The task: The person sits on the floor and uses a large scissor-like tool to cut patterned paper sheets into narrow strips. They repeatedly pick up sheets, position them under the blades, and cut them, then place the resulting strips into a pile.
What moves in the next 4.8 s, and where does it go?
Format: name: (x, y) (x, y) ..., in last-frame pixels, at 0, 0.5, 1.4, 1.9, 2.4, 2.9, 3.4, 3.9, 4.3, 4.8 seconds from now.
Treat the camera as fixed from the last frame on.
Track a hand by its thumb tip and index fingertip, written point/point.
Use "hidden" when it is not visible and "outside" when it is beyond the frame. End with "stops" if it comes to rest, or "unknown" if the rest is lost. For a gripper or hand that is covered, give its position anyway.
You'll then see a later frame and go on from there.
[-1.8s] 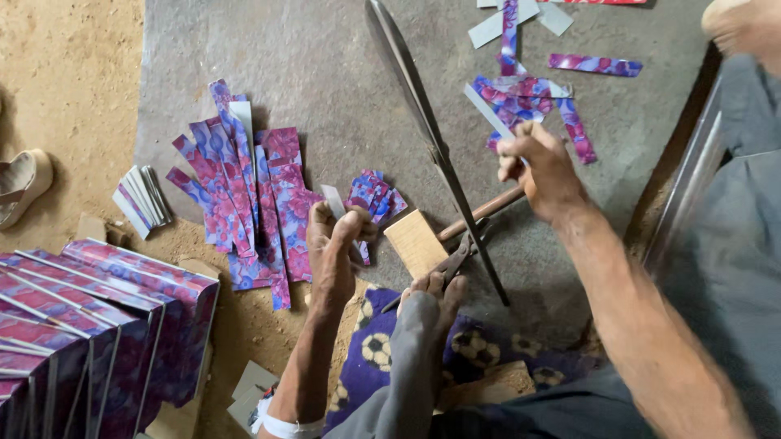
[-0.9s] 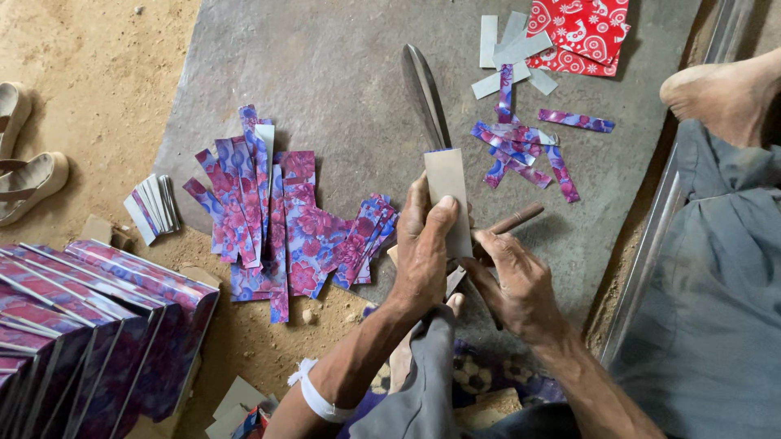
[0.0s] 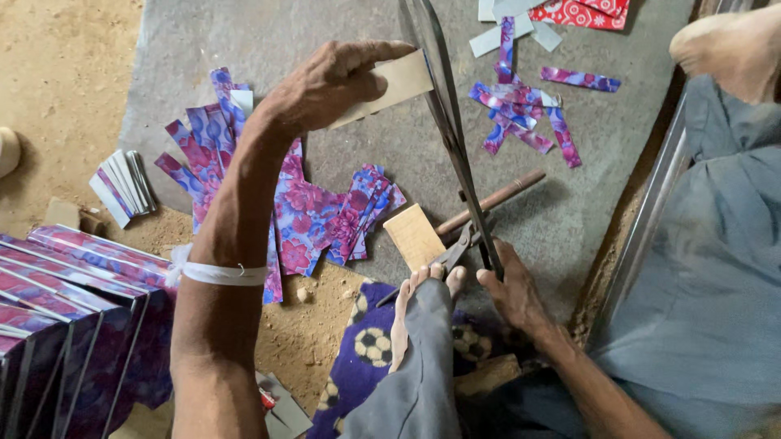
grey rectangular template: (384, 88) (390, 106) (393, 104) (355, 144) (242, 195) (243, 223) (246, 231) (285, 297) (299, 274) (514, 286)
bunch of long purple floral strips: (185, 165) (185, 165) (185, 165) (185, 165) (185, 165) (189, 193) (195, 198) (224, 251) (242, 215) (593, 178)
left hand: (377, 83)/(407, 45) (380, 100)/(362, 100) (378, 101)/(360, 103) (355, 167)/(349, 135) (259, 198)/(240, 206) (256, 230)/(230, 225) (263, 240)/(233, 231) (269, 279)/(264, 265) (306, 277)/(311, 266) (493, 288)/(516, 246)
right hand: (479, 275)/(486, 241) (478, 280)/(488, 241) (479, 272)/(483, 256) (470, 255)/(469, 251) (465, 254)/(464, 250) (464, 253)/(464, 250) (465, 252)/(466, 248) (469, 257)/(468, 255) (477, 261)/(491, 242) (542, 239)/(534, 224)

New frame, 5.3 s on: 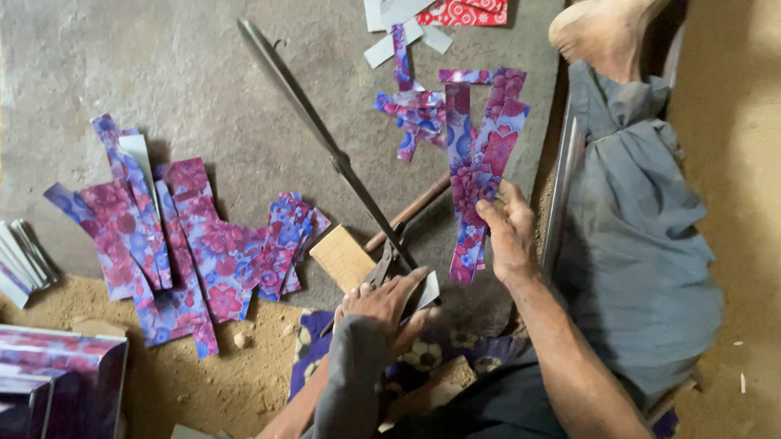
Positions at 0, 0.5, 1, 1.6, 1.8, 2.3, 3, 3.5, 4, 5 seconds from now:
grey rectangular template: (427, 290) (414, 295) (421, 283) (447, 269) (443, 272) (436, 275) (411, 249) (389, 220) (442, 233) (518, 149)
bunch of long purple floral strips: (480, 171) (512, 122) (494, 129) stops
long purple strip with blue circles: hidden hidden (59, 239) (75, 229) (99, 235) (120, 230) (390, 177) (364, 139) (438, 158) (484, 118)
left hand: (433, 315)/(423, 266) (405, 310)/(400, 281) (396, 293)/(393, 281) (155, 265)/(129, 258) (160, 272)/(124, 267) (167, 280)/(175, 281) (375, 272)/(390, 238) (381, 210)/(387, 189) (414, 255)/(416, 217) (378, 300)/(384, 287)
right hand: (482, 203)/(484, 179) (518, 128)/(536, 121) (422, 297)/(430, 286) (444, 269)/(464, 278) (440, 273)/(460, 280) (442, 274)/(459, 282) (418, 245)/(413, 234) (416, 293)/(418, 260) (442, 262)/(442, 241) (522, 169)/(525, 165)

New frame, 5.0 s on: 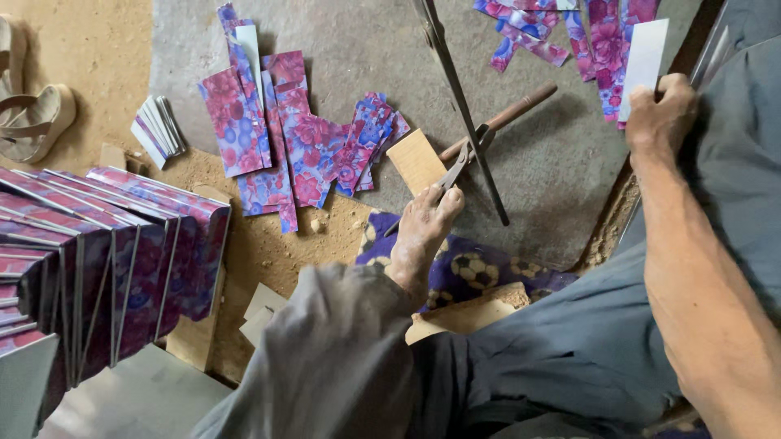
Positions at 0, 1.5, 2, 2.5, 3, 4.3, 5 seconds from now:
grey rectangular template: (643, 68) (627, 87) (611, 117) (624, 83) (440, 87) (407, 76) (400, 59)
wide purple floral sheet: (233, 122) (233, 122) (230, 117) (200, 107) (432, 46) (442, 35) (444, 21)
left hand: (449, 210)/(458, 196) (447, 218)/(453, 194) (266, 137)/(223, 149) (200, 132)/(201, 134) (368, 22)/outside (368, 87)/(361, 59) (389, 72)/(382, 49)
right hand: (642, 93)/(648, 89) (623, 109)/(625, 112) (596, 138)/(600, 142) (616, 111)/(626, 101) (487, 115)/(482, 69) (420, 116)/(443, 69) (426, 106)/(431, 72)

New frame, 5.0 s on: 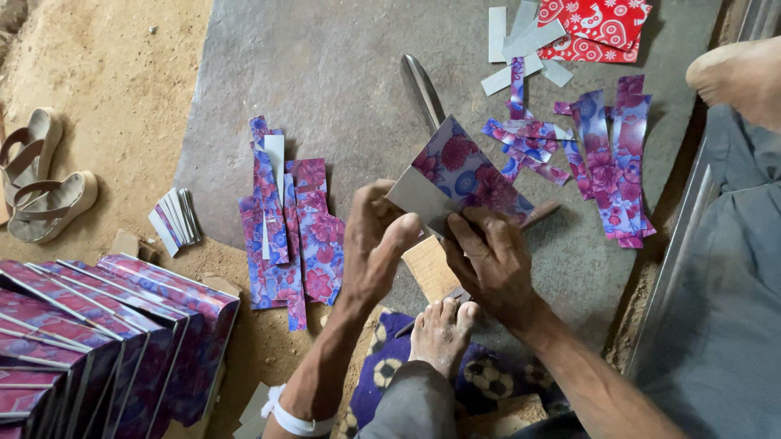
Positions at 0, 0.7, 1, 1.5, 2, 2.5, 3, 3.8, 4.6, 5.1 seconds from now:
large metal shears: (436, 117) (466, 181) (466, 183) (463, 183) (466, 182) (469, 207) (469, 207) (460, 179) (457, 178) (459, 186)
grey rectangular template: (425, 200) (327, 37) (371, 138) (389, 158) (390, 158) (392, 203) (444, 198) (387, 76) (391, 76) (417, 134)
wide purple floral sheet: (467, 178) outside (380, 79) (399, 104) (395, 106) (411, 155) (490, 208) (432, 54) (437, 55) (457, 115)
left hand: (416, 215)/(408, 190) (322, 35)/(347, 21) (370, 135)/(391, 122) (392, 158)/(409, 147) (390, 158)/(410, 148) (404, 200)/(414, 195) (450, 219)/(423, 171) (393, 85)/(342, 47) (398, 84)/(346, 44) (422, 145)/(380, 109)
right hand: (446, 238)/(453, 214) (497, 289)/(501, 279) (507, 308)/(512, 283) (507, 320)/(519, 286) (494, 294)/(494, 290) (505, 301)/(516, 280) (474, 255)/(462, 246) (504, 309)/(502, 277) (490, 288)/(488, 285) (493, 301)/(494, 287)

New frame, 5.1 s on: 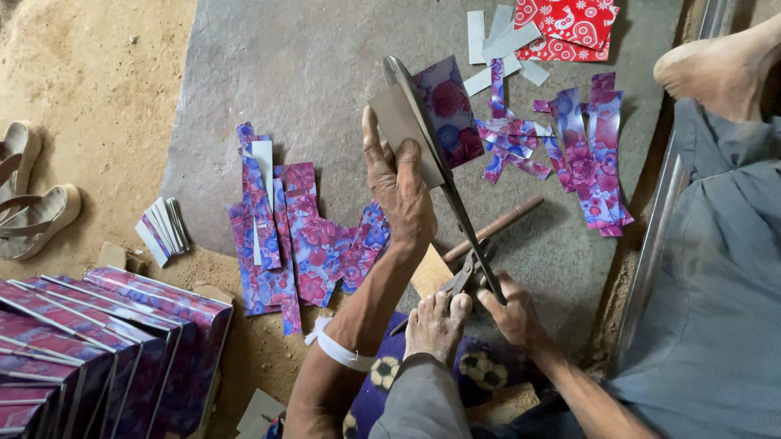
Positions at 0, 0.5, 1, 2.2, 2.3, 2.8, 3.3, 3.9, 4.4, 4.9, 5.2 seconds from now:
grey rectangular template: (404, 134) (360, 186) (341, 240) (483, 249) (480, 249) (341, 13) (382, 93) (385, 100) (397, 124) (408, 144) (349, 210)
purple floral rectangular offcut: hidden (435, 133) (425, 138) (509, 237) (504, 236) (369, 0) (408, 77) (417, 90) (418, 101) (387, 97) (344, 168)
left hand: (410, 145)/(368, 112) (381, 201)/(359, 179) (353, 250)/(346, 254) (474, 256)/(461, 213) (469, 254)/(456, 207) outside (378, 107)/(342, 56) (379, 106)/(340, 57) (391, 139)/(355, 91) (400, 156)/(375, 112) (345, 214)/(345, 204)
right hand: (484, 294)/(485, 281) (492, 291)/(497, 269) (420, 162)/(411, 103) (517, 286)/(522, 247) (517, 284)/(518, 246) (493, 292)/(493, 273) (500, 313)/(497, 274) (485, 291)/(488, 287) (490, 301)/(493, 269) (479, 284)/(482, 283) (475, 308)/(479, 293)

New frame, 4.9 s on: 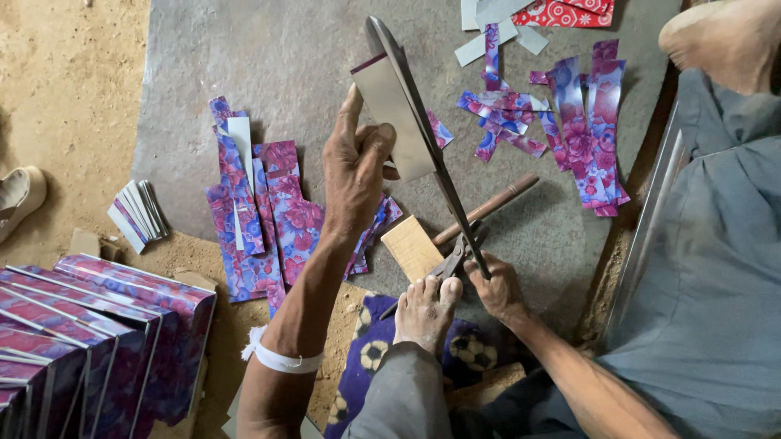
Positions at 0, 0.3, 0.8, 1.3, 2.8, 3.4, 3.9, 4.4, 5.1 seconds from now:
large metal shears: (441, 173) (432, 165) (434, 162) (434, 162) (434, 162) (434, 162) (434, 162) (446, 144) (444, 147)
grey rectangular template: (394, 118) (333, 191) (351, 232) (349, 225) (448, 259) (433, 233) (431, 222) (334, 10) (372, 45)
purple floral rectangular offcut: (369, 63) (320, 146) hidden hidden hidden hidden hidden hidden hidden
pink floral square offcut: (438, 132) (438, 132) (420, 134) (463, 160) (487, 145) stops
long purple floral strip with angled tip: (239, 195) (239, 195) (239, 195) (239, 195) (255, 180) (405, 152) (404, 125) outside outside
left hand: (385, 132)/(358, 82) (328, 195)/(329, 184) (358, 247)/(333, 219) (361, 240)/(338, 228) (292, 231)/(291, 221) (426, 234)/(429, 221) (426, 227)/(412, 183) (335, 26)/outside (371, 51)/(322, 9)
right hand: (470, 264)/(473, 262) (465, 288)/(470, 273) (427, 174)/(424, 123) (475, 162)/(482, 152) (468, 282)/(465, 259) (447, 264)/(455, 230) (453, 281)/(460, 239) (477, 266)/(486, 244) (489, 284)/(496, 248)

